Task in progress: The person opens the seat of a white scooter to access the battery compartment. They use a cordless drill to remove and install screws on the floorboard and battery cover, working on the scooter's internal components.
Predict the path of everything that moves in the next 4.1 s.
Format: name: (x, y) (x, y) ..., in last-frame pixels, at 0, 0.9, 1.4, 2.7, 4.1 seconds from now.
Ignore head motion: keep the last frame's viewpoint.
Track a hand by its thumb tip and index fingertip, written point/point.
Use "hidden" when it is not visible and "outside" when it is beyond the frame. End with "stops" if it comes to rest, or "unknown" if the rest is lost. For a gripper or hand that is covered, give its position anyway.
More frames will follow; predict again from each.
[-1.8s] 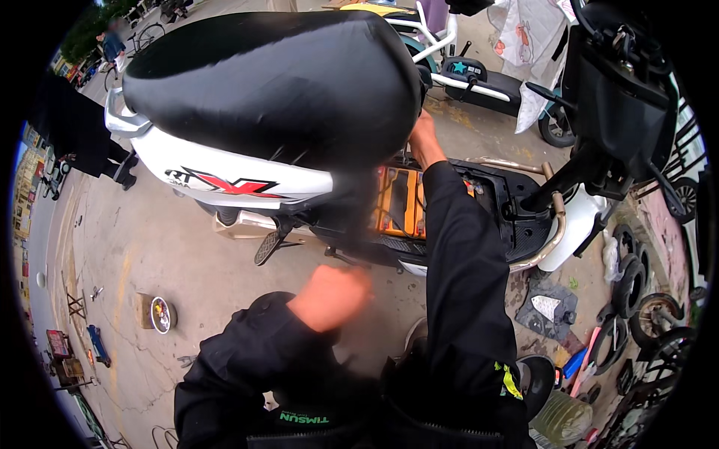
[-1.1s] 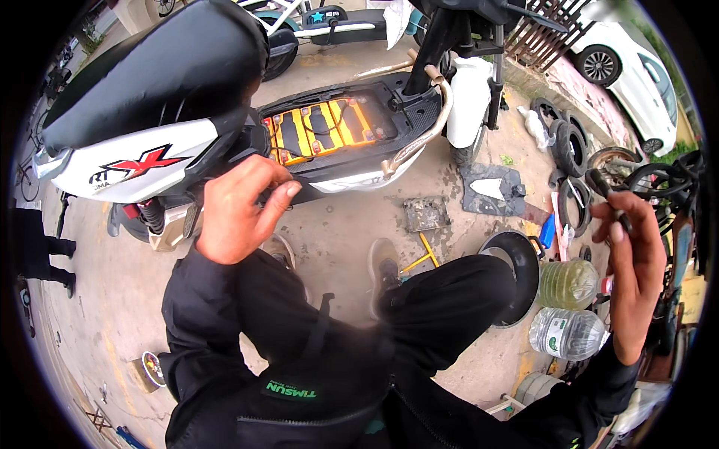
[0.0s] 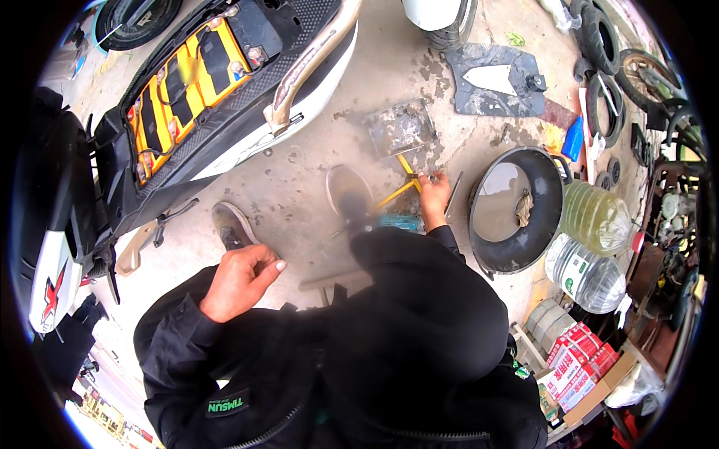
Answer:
small metal socket tool: (428, 177) (432, 165) (418, 110) (416, 174) (232, 103)
left hand: (280, 264)/(269, 268) (320, 250)/(312, 251) (300, 226)/(294, 224) (216, 169)/(204, 140) (207, 140)/(198, 124)
right hand: (421, 173)/(428, 173) (429, 165)/(441, 158) (419, 115)/(419, 115) (411, 182)/(410, 173) (227, 111)/(228, 101)

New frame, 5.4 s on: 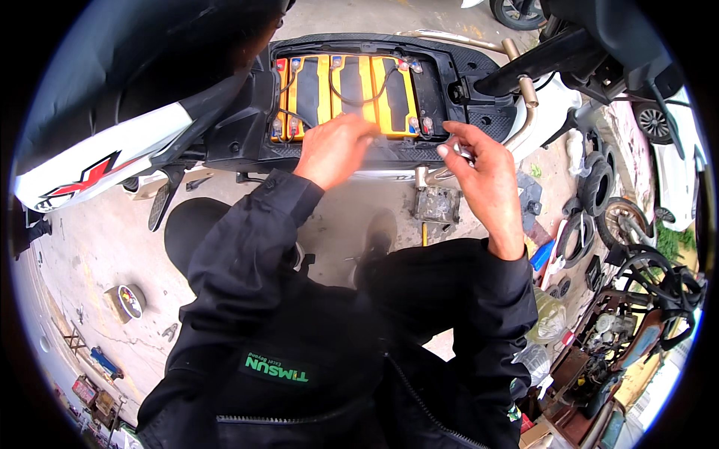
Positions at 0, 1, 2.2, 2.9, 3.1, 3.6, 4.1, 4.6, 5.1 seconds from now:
teal cordless drill: hidden (398, 272) (481, 178) (465, 150) (437, 133) (468, 114) (455, 115) (434, 118) (477, 143)
small metal socket tool: (463, 152) (410, 306) hidden hidden hidden hidden hidden hidden hidden
left hand: (367, 140)/(373, 131) (360, 128)/(356, 121) (373, 141)/(378, 134) (371, 143)/(378, 135) (373, 141)/(379, 134) (446, 139)/(447, 108) (435, 141)/(446, 104) (419, 143)/(433, 107) (362, 132)/(374, 122)
right hand: (446, 148)/(447, 128) (382, 287)/(399, 283) (468, 215)/(465, 191) (448, 190)/(443, 168) (445, 157)/(441, 138) (458, 153)/(451, 136) (452, 153)/(445, 130) (433, 152)/(432, 133) (452, 176)/(451, 156)

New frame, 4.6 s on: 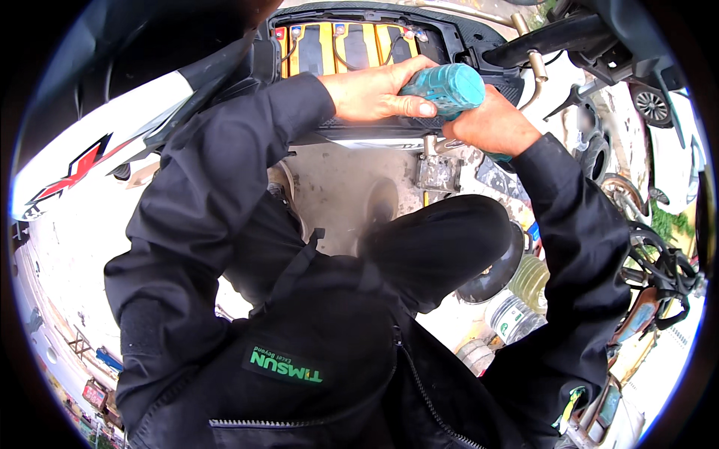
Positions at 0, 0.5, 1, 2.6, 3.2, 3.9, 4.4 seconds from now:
teal cordless drill: (445, 91) (493, 120) (491, 175) (452, 161) (446, 163) stops
left hand: (441, 115)/(448, 80) (370, 103)/(382, 93) (358, 96)/(351, 87) (365, 109)/(371, 103) (367, 118)/(375, 110) stops
right hand: (447, 125)/(444, 105) (468, 148)/(466, 128) (465, 174)/(463, 158) (428, 169)/(430, 143) (421, 168)/(423, 146) stops

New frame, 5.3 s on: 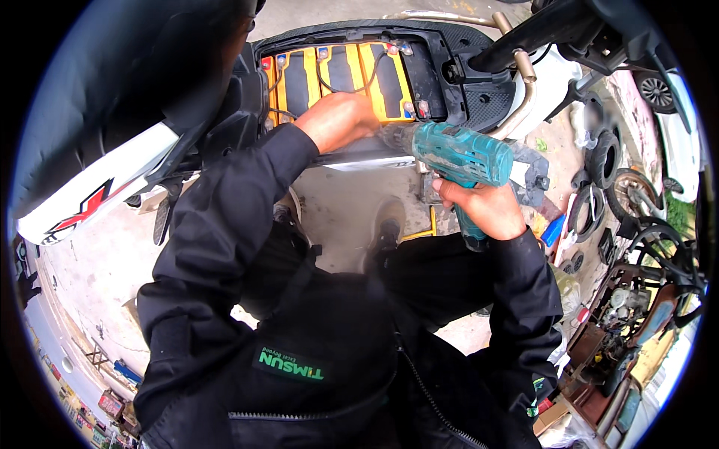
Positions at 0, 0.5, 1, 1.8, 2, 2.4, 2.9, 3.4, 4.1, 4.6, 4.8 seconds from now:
teal cordless drill: (461, 157) (423, 103) (433, 94) (417, 81) (414, 79) (408, 76) (400, 76) (472, 89) (560, 296) (557, 308) (558, 303)
left hand: (365, 132)/(371, 125) (363, 129)/(369, 120) (426, 142)/(432, 63) (411, 127)/(411, 60) (409, 124)/(409, 60) (407, 124)/(404, 55) (406, 125)/(392, 56) (385, 113)/(398, 31) (400, 191)/(399, 186) (415, 186)/(402, 177) (406, 183)/(395, 173)
right hand: (438, 185)/(437, 167) (444, 137)/(439, 115) (444, 135)/(439, 110) (433, 125)/(434, 104) (433, 128)/(435, 109) (435, 125)/(437, 104) (428, 114)/(424, 89) (494, 131)/(480, 87) (574, 294)/(573, 274) (570, 310)/(568, 283) (570, 306)/(566, 278)

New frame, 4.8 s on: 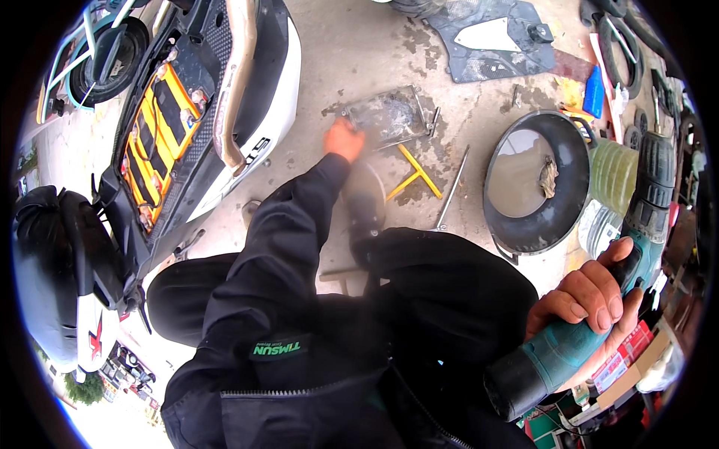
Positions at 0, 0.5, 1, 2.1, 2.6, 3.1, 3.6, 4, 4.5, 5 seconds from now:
teal cordless drill: (612, 294) (613, 293) (623, 273) (509, 380) (319, 343) (201, 260) (175, 128) (195, 95) (249, 21) (344, 21)
small dark screw: hidden hidden hidden (300, 269) (228, 287) (179, 229) (134, 192) (133, 181) (159, 124) (196, 69)
left hand: (363, 132)/(346, 129) (347, 120)/(345, 118) (364, 119)/(363, 123) (286, 276)/(295, 243) (230, 304)/(225, 265) (180, 245)/(181, 220) (136, 207)/(131, 175) (131, 193)/(134, 164) (137, 177)/(143, 159) (208, 121)/(203, 102)
right hand: (640, 295)/(627, 227) (636, 298)/(623, 229) (630, 298)/(618, 237) (427, 394)/(420, 296) (249, 316)/(263, 219) (192, 271)/(209, 164) (178, 207)/(206, 118) (190, 172)/(216, 109) (234, 104)/(247, 38) (298, 112)/(294, 46)

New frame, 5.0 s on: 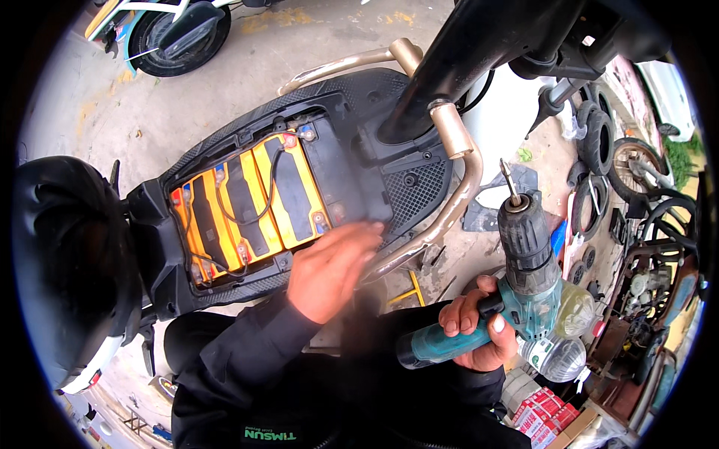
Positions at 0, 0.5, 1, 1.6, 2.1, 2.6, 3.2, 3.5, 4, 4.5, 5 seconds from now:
teal cordless drill: (520, 301) (533, 292) (536, 289) (525, 277) (527, 257) (526, 278) (522, 231) (510, 241) (515, 226) (489, 156) (476, 169)
small dark screw: (379, 208) (410, 182) hidden hidden hidden hidden hidden hidden hidden hidden hidden
left hand: (364, 251)/(372, 239) (395, 189)/(404, 174) (396, 182)/(401, 166) (394, 162)/(399, 150) (393, 185)/(410, 169) (387, 191)/(407, 176) (394, 188)/(414, 179) (403, 197)/(420, 183) (408, 197)/(417, 180) (414, 168)/(415, 151) (403, 179)/(411, 162)
right hand: (498, 322)/(480, 272) (509, 316)/(491, 269) (511, 307)/(495, 263) (491, 299)/(494, 268) (485, 290)/(489, 265) (483, 307)/(488, 280) (493, 270)/(496, 248) (495, 278)/(495, 235) (484, 270)/(482, 247) (474, 213)/(489, 198) (461, 229)/(487, 205)

